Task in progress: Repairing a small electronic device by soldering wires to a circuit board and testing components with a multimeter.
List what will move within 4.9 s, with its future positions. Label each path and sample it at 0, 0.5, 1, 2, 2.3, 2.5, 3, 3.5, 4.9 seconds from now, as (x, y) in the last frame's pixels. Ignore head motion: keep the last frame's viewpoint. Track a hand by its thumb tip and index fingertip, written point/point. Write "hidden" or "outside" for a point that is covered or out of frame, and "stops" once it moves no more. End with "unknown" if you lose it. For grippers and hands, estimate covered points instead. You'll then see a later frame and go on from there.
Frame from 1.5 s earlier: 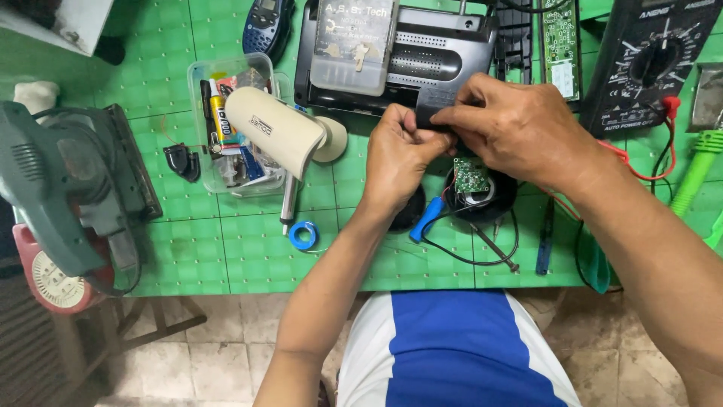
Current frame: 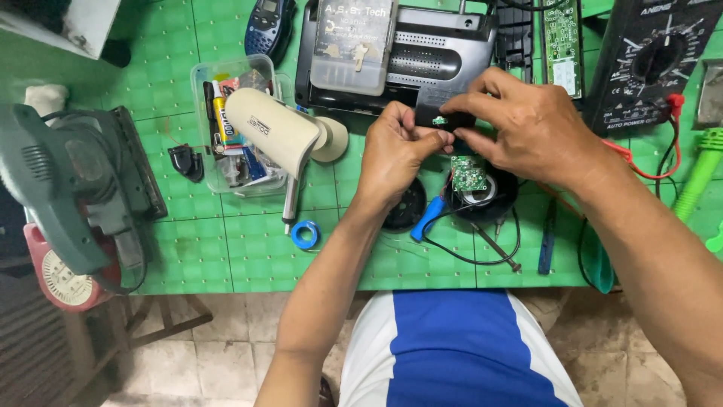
left hand: (446, 134)/(409, 127) (444, 136)/(410, 126) (445, 137)/(411, 126) (457, 146)/(424, 136) (460, 141)/(423, 134) (458, 138)/(421, 130) (451, 136)/(416, 129) (454, 131)/(420, 125) (455, 134)/(425, 122)
right hand: (462, 134)/(449, 106) (454, 127)/(450, 112) (453, 126)/(451, 111) (458, 134)/(456, 127) (459, 129)/(461, 127) (462, 127)/(455, 110) (686, 179)/(675, 171) (686, 175)/(680, 168) (466, 148)/(469, 151)

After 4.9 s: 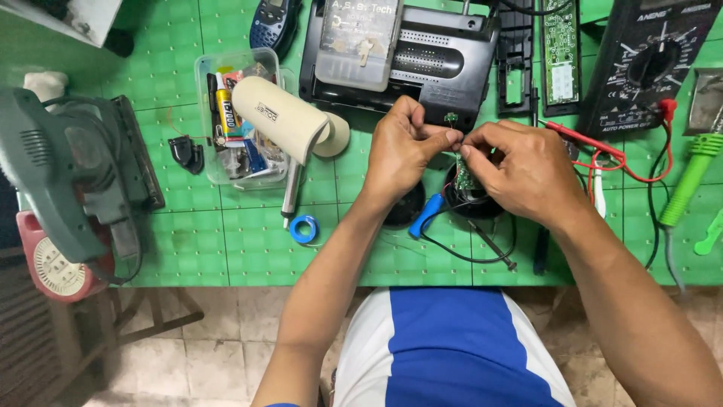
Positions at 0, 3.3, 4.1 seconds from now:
green-handled soldering iron: (706, 147) (663, 189) (563, 168)
right hand: (466, 146)/(469, 149) (670, 205)/(675, 180) (590, 175)/(597, 160)

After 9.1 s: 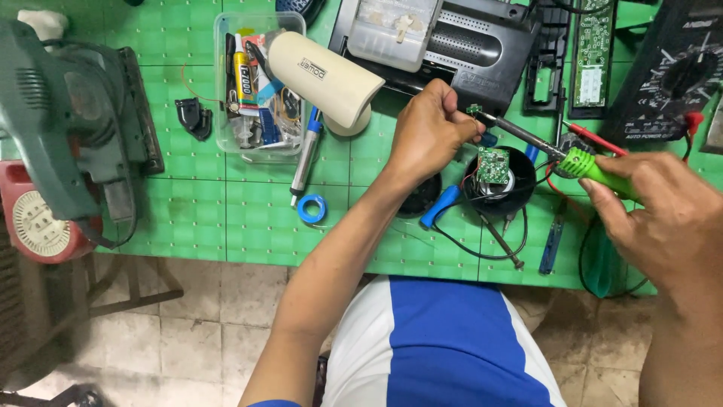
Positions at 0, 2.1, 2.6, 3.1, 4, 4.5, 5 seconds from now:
green-handled soldering iron: (578, 164) hidden outside outside outside stops
left hand: (478, 126)/(453, 115) (478, 125)/(456, 109) (476, 127)/(453, 111) (476, 126)/(454, 112) (475, 129)/(454, 116) (439, 145)/(419, 144) (486, 217)/(472, 224)

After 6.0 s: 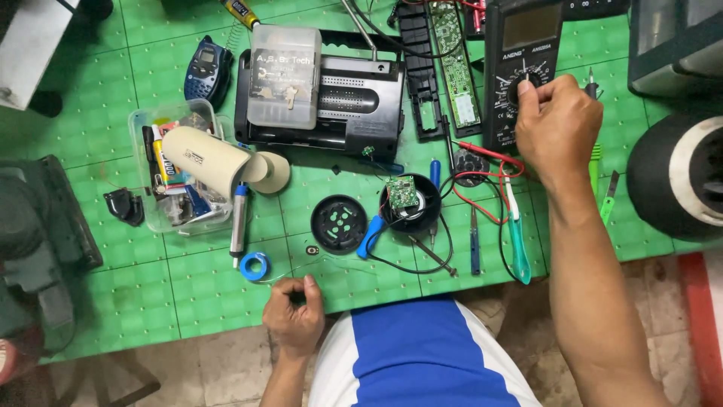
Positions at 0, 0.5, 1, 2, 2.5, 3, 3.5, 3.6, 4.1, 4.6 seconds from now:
red multimeter probe: (489, 153) (489, 153) (489, 153) (482, 146) (461, 144) (500, 178) (452, 281) (450, 276) (468, 202) (451, 195)
black multimeter probe: (448, 145) (448, 145) (448, 145) (448, 145) (448, 145) (434, 194) (420, 243) (417, 255) (308, 174) (323, 147)
left hand: (307, 279)/(305, 290) (307, 278)/(305, 290) (310, 278)/(307, 288) (313, 279)/(309, 290) (316, 281)/(311, 290) (401, 230)/(399, 213) (413, 245)/(418, 227) (402, 240)/(408, 223) (333, 169)/(329, 155) (347, 149)/(350, 145)
right hand: (525, 81)/(537, 104) (528, 80)/(537, 103) (544, 135)/(543, 143) (478, 160)/(494, 153) (454, 149)/(469, 158) (489, 181)/(500, 184) (444, 287)/(444, 278) (447, 279)/(441, 273) (456, 215)/(463, 188) (455, 186)/(452, 183)

